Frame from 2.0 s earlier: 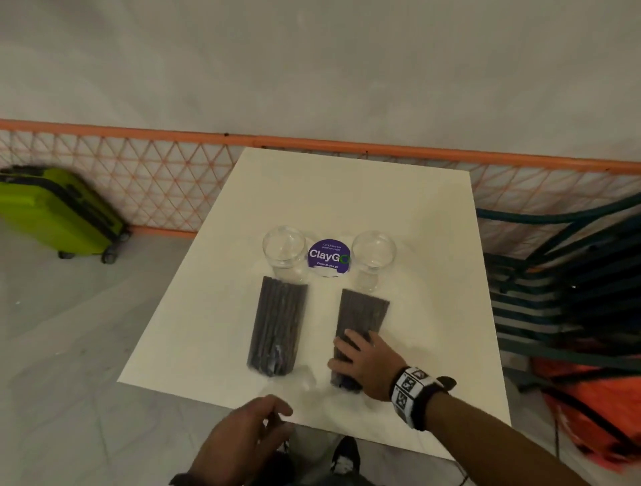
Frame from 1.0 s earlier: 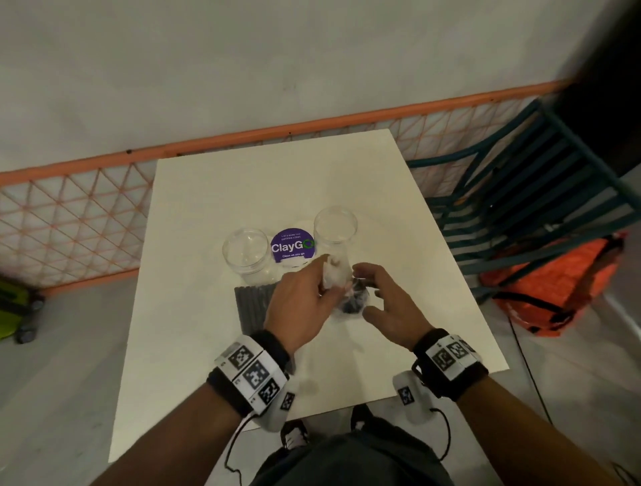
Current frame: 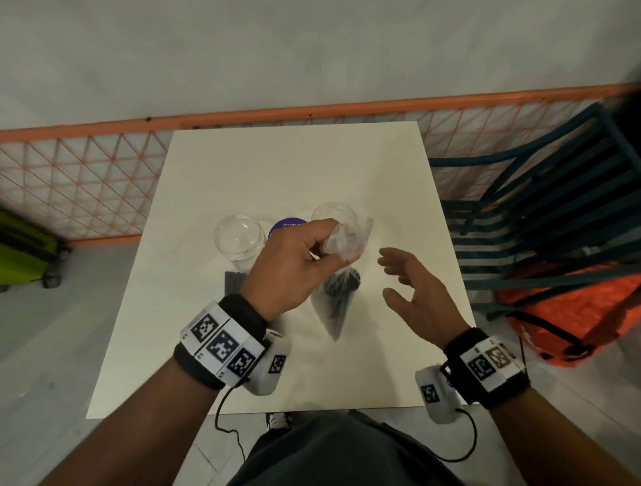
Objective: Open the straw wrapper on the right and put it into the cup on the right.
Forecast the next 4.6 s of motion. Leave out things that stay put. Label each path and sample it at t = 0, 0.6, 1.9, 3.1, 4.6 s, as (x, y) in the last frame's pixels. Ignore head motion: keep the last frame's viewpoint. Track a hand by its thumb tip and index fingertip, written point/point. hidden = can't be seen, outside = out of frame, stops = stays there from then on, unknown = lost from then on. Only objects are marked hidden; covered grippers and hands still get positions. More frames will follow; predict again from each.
bundle of thin black straws: (338, 296) (347, 286) (333, 300) (349, 303) (333, 282)
clear plastic straw wrapper: (340, 278) (347, 267) (332, 288) (345, 317) (329, 299)
left hand: (358, 250)/(335, 254) (358, 246)/(349, 256) (346, 316)/(331, 284) (339, 321)/(339, 301) (339, 345)/(337, 325)
right hand: (386, 293)/(383, 253) (334, 313)/(353, 254) (335, 318)/(338, 299) (340, 324)/(347, 307) (312, 295)/(314, 282)

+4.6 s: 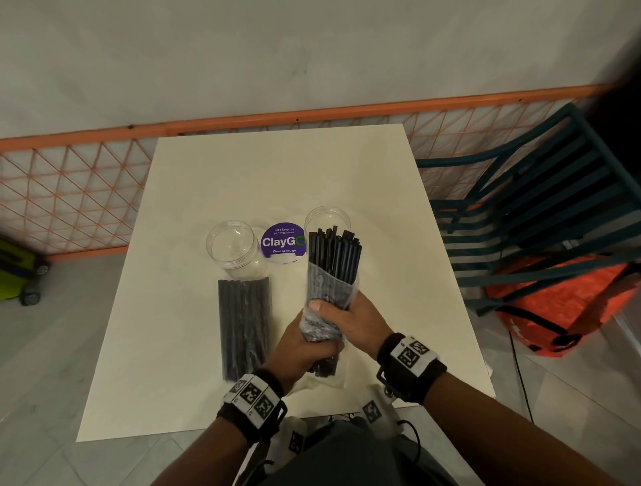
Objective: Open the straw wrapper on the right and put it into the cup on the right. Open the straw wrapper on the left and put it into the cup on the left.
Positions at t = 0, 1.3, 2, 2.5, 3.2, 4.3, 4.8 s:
bundle of thin black straws: (330, 286) (336, 190) (343, 187) (334, 220) stops
clear plastic straw wrapper: (327, 303) (324, 167) (346, 147) (410, 130) (386, 278) (303, 304) (303, 304)
left hand: (340, 348)/(337, 329) (295, 188)/(315, 176) (243, 337)/(247, 332) (253, 344)/(255, 338) (256, 363)/(256, 358) (240, 364)/(238, 359) (229, 345)/(231, 337)
right hand: (311, 300)/(312, 287) (311, 216)/(329, 194) (318, 185)/(341, 172) (397, 139)/(399, 142) (363, 310)/(392, 311) (263, 373)/(279, 353) (256, 351)/(273, 334)

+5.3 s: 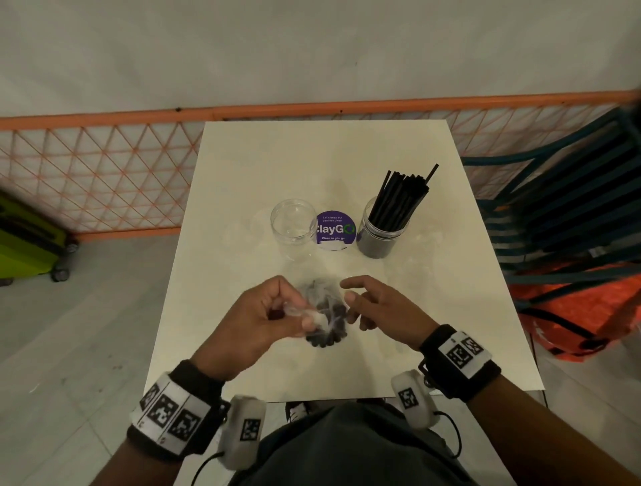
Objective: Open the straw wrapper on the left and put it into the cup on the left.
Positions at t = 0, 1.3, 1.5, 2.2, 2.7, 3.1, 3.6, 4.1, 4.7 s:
bundle of thick black straws: (324, 316) (309, 301) (310, 305) (311, 288) (315, 292) (312, 301) (310, 297) (307, 297) (313, 303)
clear plastic straw wrapper: (320, 314) (309, 287) (310, 290) (317, 270) (323, 293) (315, 290) (313, 295) (308, 295) (312, 321)
left hand: (308, 323)/(299, 314) (315, 236)/(325, 232) (318, 238)/(327, 237) (318, 311)/(290, 240) (315, 315)/(305, 285) (326, 325)/(314, 283) (329, 324)/(306, 271) (319, 323)/(301, 311) (315, 340)/(306, 326)
right hand: (345, 292)/(341, 286) (356, 284)/(340, 259) (323, 312)/(323, 264) (301, 306)/(313, 258) (312, 314)/(322, 286) (318, 325)/(323, 308) (323, 312)/(326, 313) (323, 315)/(322, 299) (300, 341)/(304, 300)

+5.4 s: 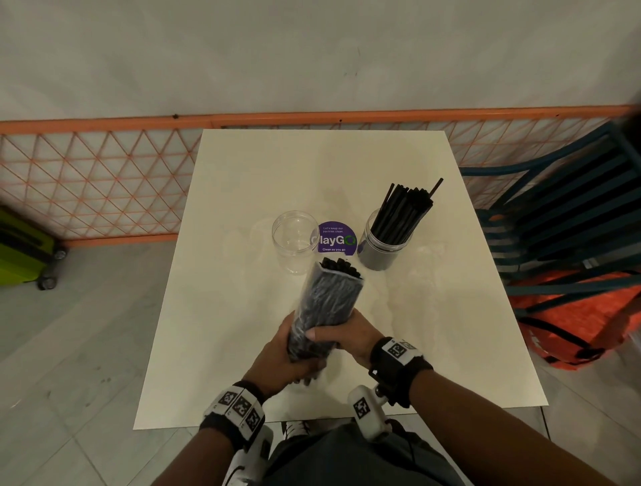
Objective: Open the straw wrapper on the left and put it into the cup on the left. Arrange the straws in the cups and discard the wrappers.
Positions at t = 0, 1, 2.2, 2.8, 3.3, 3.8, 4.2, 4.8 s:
bundle of thick black straws: (322, 313) (314, 292) (267, 276) (325, 148) (301, 218) (301, 224) stops
clear plastic straw wrapper: (322, 313) (313, 297) (250, 296) (332, 125) (338, 170) (422, 143) (406, 258) (416, 312)
left hand: (323, 363)/(311, 313) (343, 319)/(328, 298) (247, 250)/(280, 263) (277, 101)/(303, 155) (278, 174)/(287, 187) (264, 204)/(268, 212) (283, 259)/(277, 251) (321, 311)/(313, 300)
right hand: (308, 338)/(307, 314) (289, 317)/(294, 297) (264, 262)/(251, 243) (292, 151)/(316, 137) (299, 194)/(319, 182) (384, 154)/(376, 161) (395, 283)/(406, 290) (418, 325)/(429, 338)

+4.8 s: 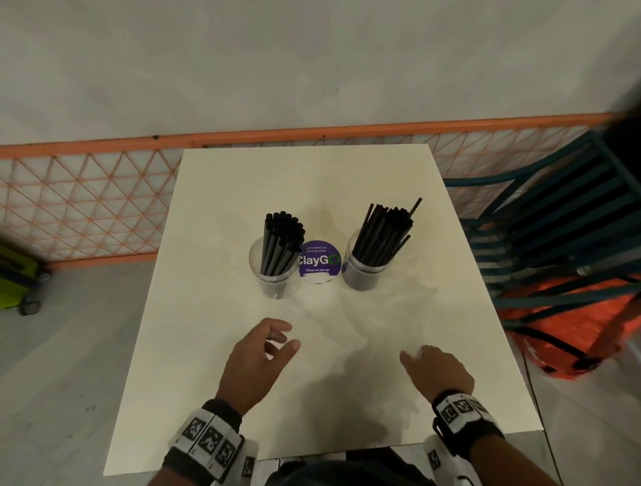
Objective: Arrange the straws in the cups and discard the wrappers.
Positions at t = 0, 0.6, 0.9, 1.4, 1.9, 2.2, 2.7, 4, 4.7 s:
bundle of thin black straws: (378, 241) (378, 241) (378, 241) (378, 241) (378, 241) (378, 241) (378, 241) (390, 231) (395, 227)
clear plastic straw wrapper: (401, 336) (330, 331) stops
left hand: (299, 342)/(290, 331) (312, 263)/(264, 215) (298, 251)/(281, 225) (298, 260)/(280, 225) (293, 251)/(275, 228) (295, 252)/(276, 229) (304, 267)/(253, 215) (394, 253)/(385, 224) (407, 255)/(385, 219)
right hand: (403, 350)/(416, 363) (360, 306)/(381, 305) (278, 249)/(291, 207) (261, 244)/(279, 213) (259, 248)/(277, 214) (262, 245)/(277, 210) (320, 240)/(330, 214) (372, 232)/(386, 209) (381, 227)/(399, 200)

